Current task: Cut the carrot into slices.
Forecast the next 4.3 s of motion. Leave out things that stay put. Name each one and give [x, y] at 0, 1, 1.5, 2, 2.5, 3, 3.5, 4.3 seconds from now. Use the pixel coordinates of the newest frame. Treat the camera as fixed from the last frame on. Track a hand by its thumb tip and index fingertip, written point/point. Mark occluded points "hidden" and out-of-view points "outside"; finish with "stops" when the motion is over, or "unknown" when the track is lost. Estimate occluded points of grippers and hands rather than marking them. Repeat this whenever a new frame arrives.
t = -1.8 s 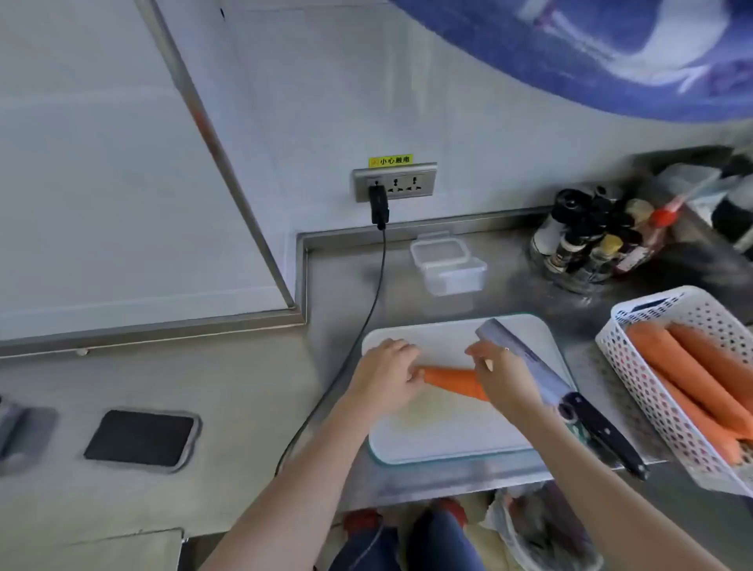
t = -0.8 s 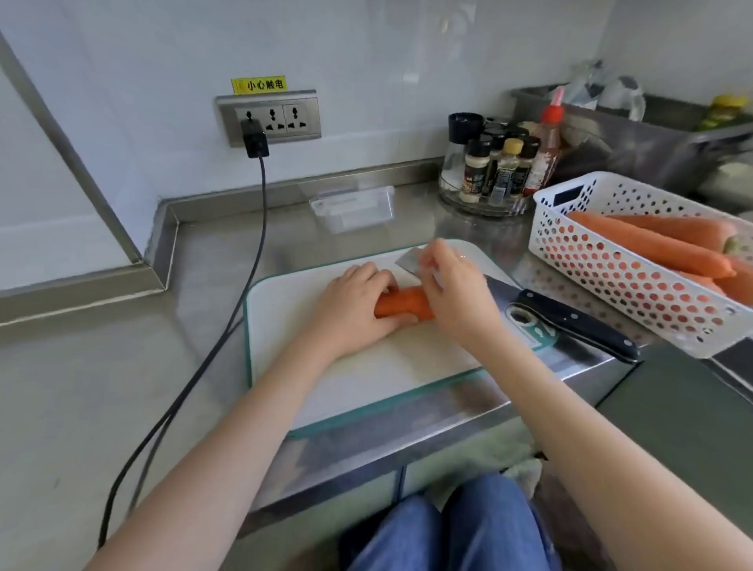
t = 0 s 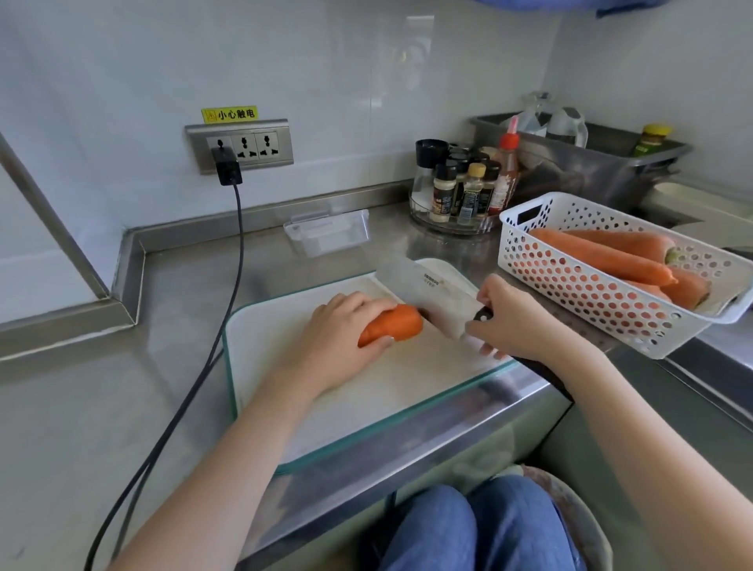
peeled carrot: [379, 328] [408, 326] [411, 328] [387, 334] [373, 339] [373, 339] [382, 328] [380, 341]
black-handled cleaver: [464, 312] [430, 296] [415, 294] [437, 292] [434, 285] [447, 306] [439, 288] [409, 310]
left hand: [391, 336]/[394, 303] [396, 310]/[405, 312] [398, 309]/[406, 312] [401, 307]/[402, 304] [411, 267]/[423, 256] [436, 278]/[434, 296] [396, 337]/[390, 315] [372, 320]/[384, 322]
right hand: [466, 324]/[478, 306] [444, 301]/[452, 308] [439, 314]/[437, 306] [446, 286]/[445, 291] [450, 293]/[438, 280] [456, 305]/[452, 295] [452, 301]/[460, 310] [417, 307]/[426, 323]

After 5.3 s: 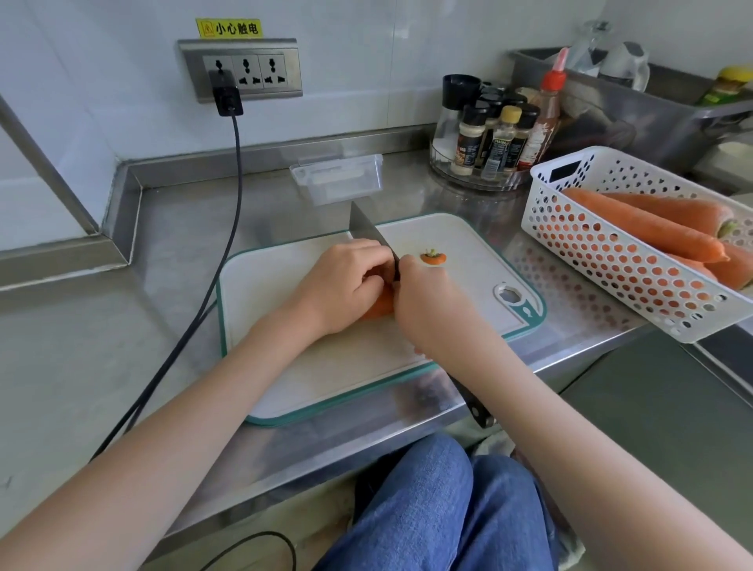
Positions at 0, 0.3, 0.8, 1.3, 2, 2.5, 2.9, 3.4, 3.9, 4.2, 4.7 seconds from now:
peeled carrot: [375, 307] [377, 304] [375, 305] [376, 305] [362, 310] [365, 307] [365, 308] [363, 309] [362, 310] stops
black-handled cleaver: [392, 261] [409, 261] [401, 256] [399, 258] [384, 262] [401, 258] [391, 260] [384, 255] [384, 266] [389, 258] [383, 254]
left hand: [371, 279]/[381, 278] [366, 281]/[377, 283] [365, 277]/[377, 282] [368, 277]/[377, 282] [366, 281]/[375, 282] [363, 276]/[373, 286] [362, 274]/[370, 283] [360, 275]/[367, 282] [362, 276]/[370, 279] [361, 269]/[366, 280] [362, 268]/[362, 284]
right hand: [406, 284]/[402, 282] [415, 262]/[418, 277] [411, 258]/[414, 275] [410, 263]/[411, 282] [394, 281]/[389, 283] [408, 254]/[413, 270] [394, 261]/[398, 276] [400, 277]/[395, 275] [389, 278]/[387, 280] [397, 257]/[399, 274] [389, 258]/[397, 274]

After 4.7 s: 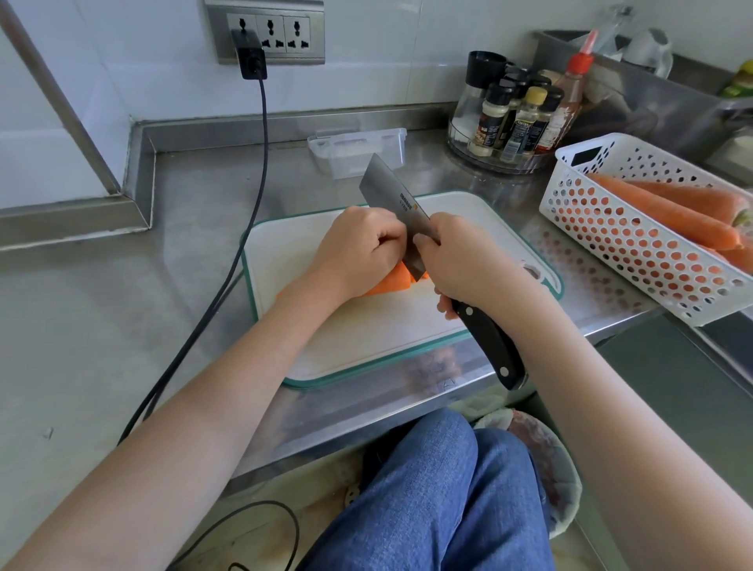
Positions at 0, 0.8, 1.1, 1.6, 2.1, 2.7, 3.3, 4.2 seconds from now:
peeled carrot: [388, 281] [384, 286] [383, 285] [374, 266] [376, 275] [382, 271] [382, 273] [369, 273]
black-handled cleaver: [415, 227] [403, 233] [389, 221] [411, 239] [412, 237] [410, 237] [402, 235] [408, 222]
left hand: [395, 240]/[391, 257] [387, 244]/[383, 256] [384, 247]/[384, 257] [390, 268]/[377, 262] [376, 269]/[374, 264] [383, 262]/[381, 261] [384, 263]/[380, 260] [376, 278]/[366, 256]
right hand: [421, 231]/[427, 248] [417, 262]/[409, 256] [415, 263]/[407, 251] [423, 240]/[426, 259] [423, 239]/[429, 261] [419, 239]/[422, 258] [415, 258]/[413, 259] [417, 219]/[417, 234]

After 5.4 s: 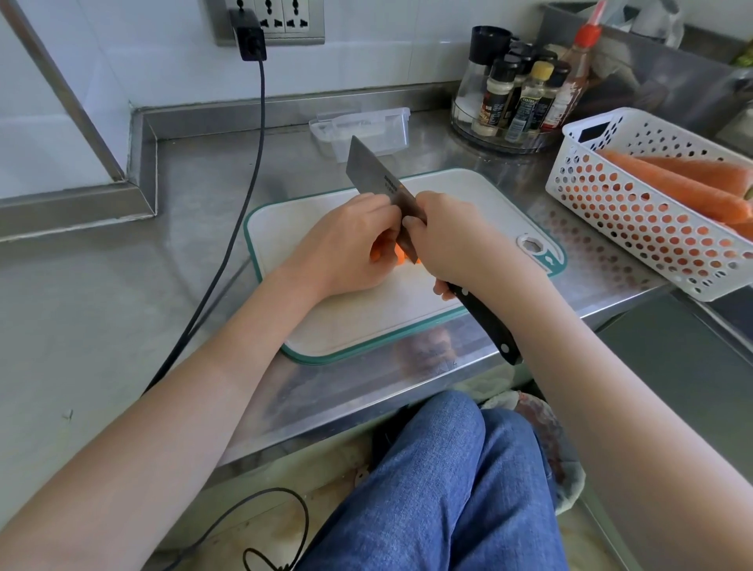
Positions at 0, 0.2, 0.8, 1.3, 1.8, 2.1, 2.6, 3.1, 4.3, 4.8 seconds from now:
peeled carrot: [381, 251] [381, 249] [382, 250] [376, 246] [375, 247] [375, 249] [373, 247] [371, 246] stops
black-handled cleaver: [406, 211] [407, 211] [401, 213] [408, 225] [428, 213] [413, 217] [404, 221] [398, 220] [405, 226] [404, 226]
left hand: [385, 237]/[380, 240] [387, 238]/[381, 241] [383, 238]/[381, 240] [382, 240]/[376, 242] [385, 245]/[376, 246] [384, 245]/[376, 248] [375, 243]/[374, 245] stops
right hand: [412, 218]/[415, 230] [417, 216]/[417, 227] [414, 231]/[412, 234] [411, 230]/[412, 241] [439, 222]/[437, 232] [426, 223]/[428, 237] [415, 222]/[414, 240] [411, 231]/[412, 238] [417, 226]/[413, 242] [416, 228]/[409, 238]

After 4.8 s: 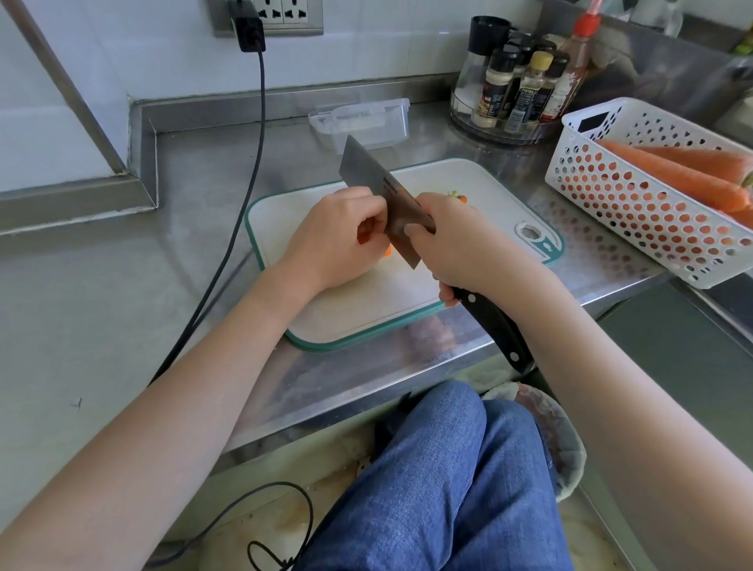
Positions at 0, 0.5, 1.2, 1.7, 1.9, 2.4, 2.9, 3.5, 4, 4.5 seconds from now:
peeled carrot: [368, 237] [375, 252] [366, 251] [367, 253] [368, 253] [358, 256] stops
black-handled cleaver: [406, 215] [398, 224] [398, 210] [389, 216] [387, 215] [378, 227] [387, 228] [389, 224] [378, 224] [378, 224]
left hand: [373, 232]/[369, 235] [372, 230]/[368, 235] [364, 226]/[363, 233] [362, 225]/[362, 235] [361, 226]/[363, 235] [358, 224]/[354, 231] [359, 228]/[360, 234] [353, 231]/[353, 239] stops
right hand: [418, 217]/[411, 228] [404, 232]/[401, 233] [410, 213]/[411, 225] [399, 219]/[404, 232] [399, 218]/[403, 232] [393, 240]/[390, 203] [402, 230]/[381, 211] [401, 228]/[394, 234] [393, 236]/[388, 221] [398, 244]/[391, 232]

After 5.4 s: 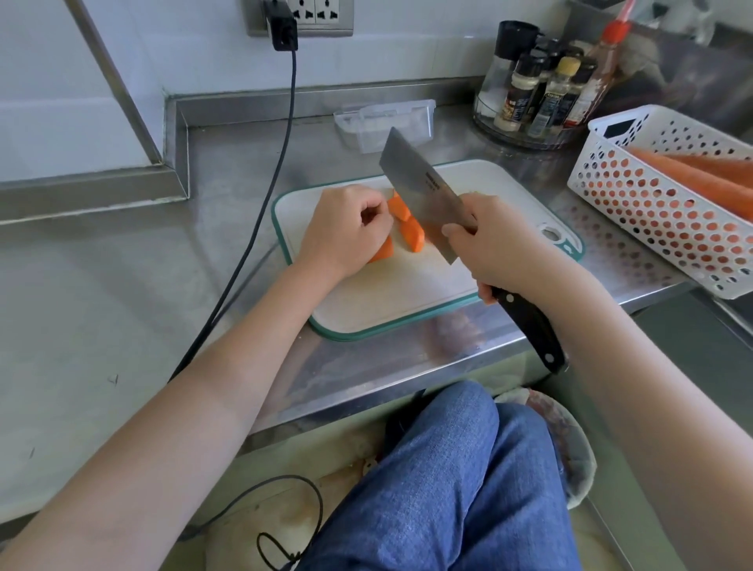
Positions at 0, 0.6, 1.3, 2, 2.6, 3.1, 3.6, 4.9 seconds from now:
black-handled cleaver: [444, 213] [423, 216] [404, 218] [418, 225] [417, 217] [410, 217] [411, 229] [408, 222]
right hand: [455, 222]/[452, 233] [436, 227]/[442, 243] [418, 229]/[413, 209] [425, 229]/[426, 233] [428, 223]/[432, 237] [426, 237]/[418, 233] [420, 234]/[417, 223] [422, 234]/[415, 220]

